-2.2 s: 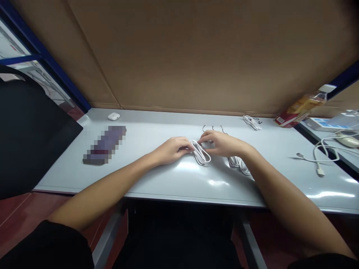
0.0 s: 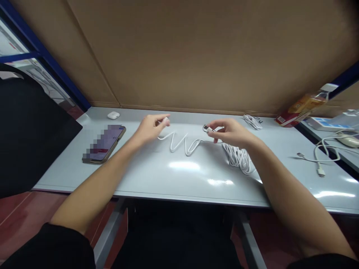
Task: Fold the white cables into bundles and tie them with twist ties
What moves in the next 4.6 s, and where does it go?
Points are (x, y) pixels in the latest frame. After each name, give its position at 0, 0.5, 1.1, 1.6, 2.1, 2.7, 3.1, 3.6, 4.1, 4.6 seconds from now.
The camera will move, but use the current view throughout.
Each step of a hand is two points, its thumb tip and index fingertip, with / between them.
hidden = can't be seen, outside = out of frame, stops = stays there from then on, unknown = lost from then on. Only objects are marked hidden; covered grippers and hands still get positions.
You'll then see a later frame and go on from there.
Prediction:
left hand: (169, 122)/(171, 121) (158, 124)/(161, 122) (161, 125)/(161, 119) (185, 141)/(191, 142) (187, 143)/(192, 143) (187, 144)/(191, 141) (194, 146)/(199, 139) (192, 147)/(193, 152) (194, 146)/(188, 154) (189, 146)/(182, 152)
right hand: (207, 136)/(205, 133) (215, 135)/(212, 131) (212, 137)/(213, 132) (193, 142)/(201, 141) (189, 144)/(188, 134) (191, 142)/(189, 145) (191, 132)/(196, 142) (191, 135)/(200, 144) (195, 138)/(200, 145) (192, 137)/(203, 147)

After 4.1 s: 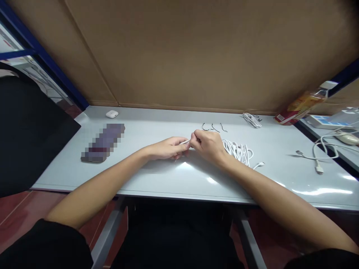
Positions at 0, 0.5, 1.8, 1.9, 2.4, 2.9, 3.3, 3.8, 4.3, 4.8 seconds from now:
white cable: (186, 141) (189, 141) (188, 131) (187, 130) (188, 130) (189, 128) (188, 131) (186, 129) (188, 131) (188, 131)
black twist tie: (203, 126) (203, 126) (184, 136) (183, 137) (183, 136) (186, 133) (187, 136) (185, 133) (187, 136) (188, 132)
right hand: (194, 137)/(199, 144) (191, 135)/(202, 145) (185, 139)/(188, 145) (184, 140)/(187, 144) (186, 138)/(186, 141) (190, 136)/(191, 144) (191, 137)/(191, 147) (191, 130)/(190, 132) (188, 135)/(188, 141) (192, 135)/(192, 141)

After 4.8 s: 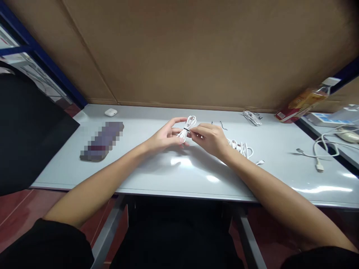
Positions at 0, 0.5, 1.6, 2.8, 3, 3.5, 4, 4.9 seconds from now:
white cable: (187, 129) (182, 142) (184, 139) (176, 124) stops
black twist tie: (187, 130) (183, 140) (184, 140) (178, 125) stops
white cable: hidden hidden hidden (230, 150) (228, 150) (203, 151) (202, 154) (184, 151)
left hand: (188, 140)/(188, 119) (188, 132)/(186, 131) (186, 143)/(175, 153) (177, 134)/(179, 127) (177, 135)/(178, 127) (189, 142)/(193, 136) (194, 156)/(194, 159) (194, 151)/(185, 148)
right hand: (192, 133)/(191, 139) (188, 141)/(188, 150) (191, 140)/(193, 147) (232, 140)/(222, 132) (231, 146)/(218, 140) (197, 139)/(193, 140) (213, 153)/(209, 145) (188, 143)/(191, 139)

